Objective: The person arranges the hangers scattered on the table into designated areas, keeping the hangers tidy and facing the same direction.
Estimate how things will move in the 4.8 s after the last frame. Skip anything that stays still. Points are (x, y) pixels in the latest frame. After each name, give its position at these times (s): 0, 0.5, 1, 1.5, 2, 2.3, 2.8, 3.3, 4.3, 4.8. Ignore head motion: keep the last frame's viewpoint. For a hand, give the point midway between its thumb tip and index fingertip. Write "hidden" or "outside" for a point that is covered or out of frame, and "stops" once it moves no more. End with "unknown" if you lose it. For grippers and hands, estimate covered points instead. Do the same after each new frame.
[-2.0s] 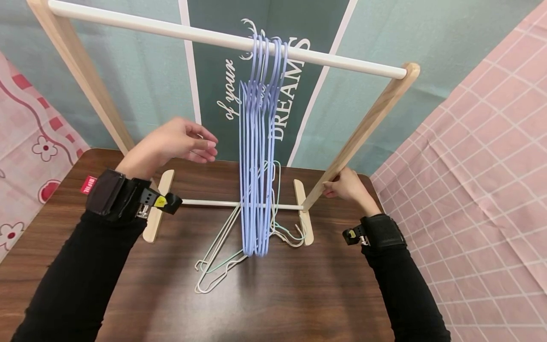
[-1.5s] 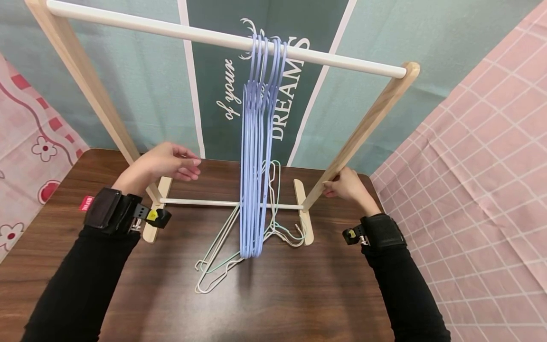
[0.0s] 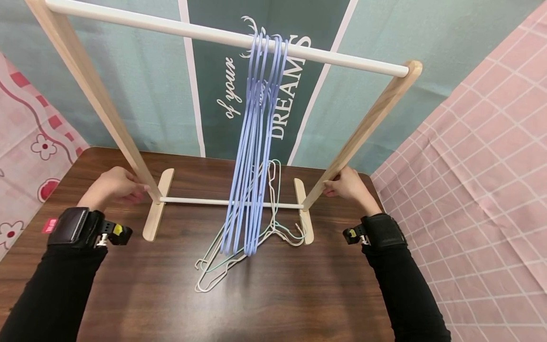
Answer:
left hand: (147, 191) (147, 181) (147, 174) stops

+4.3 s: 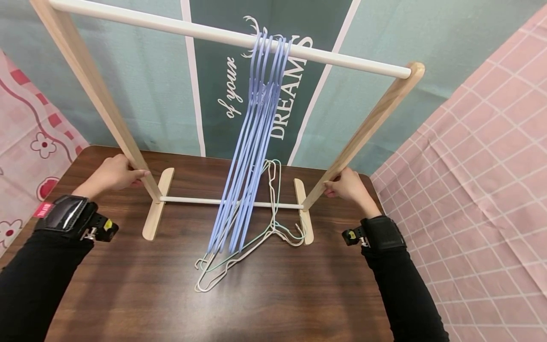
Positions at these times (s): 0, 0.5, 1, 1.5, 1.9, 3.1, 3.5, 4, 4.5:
right hand: (332, 182) (333, 183) (331, 195) (315, 212) (303, 222) (277, 236) stops

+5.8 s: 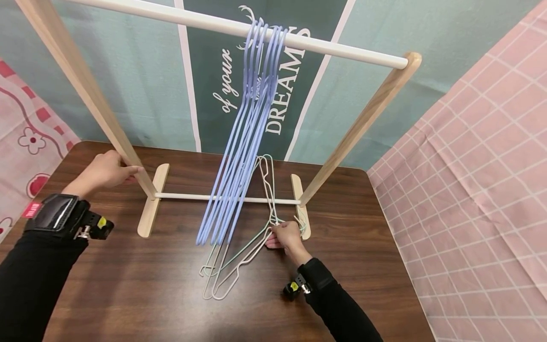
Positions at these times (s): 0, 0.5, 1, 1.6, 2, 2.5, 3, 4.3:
right hand: (275, 231) (281, 230) (285, 229) (286, 226) (284, 225) (280, 222) (274, 219) (261, 207)

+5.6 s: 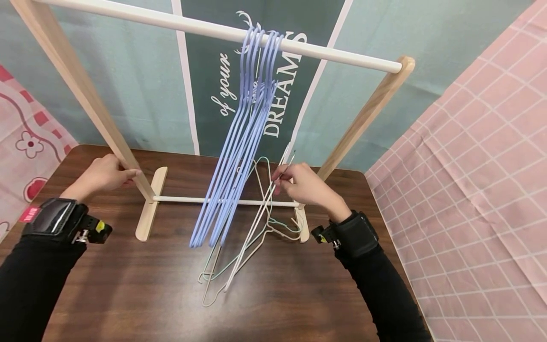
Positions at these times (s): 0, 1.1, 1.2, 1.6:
white wire hanger: (262, 207) (281, 176) (283, 172) (284, 162)
right hand: (280, 183) (299, 132) (301, 126) (302, 110)

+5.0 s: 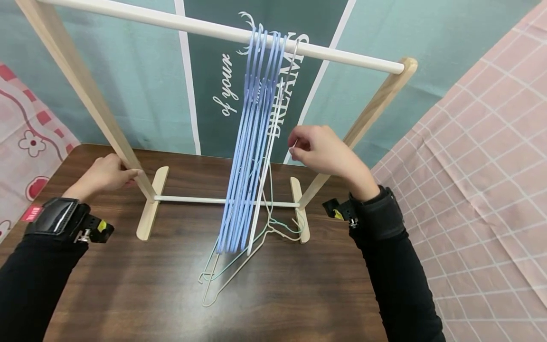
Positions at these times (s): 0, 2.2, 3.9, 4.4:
right hand: (297, 149) (282, 215) (282, 237) (281, 237)

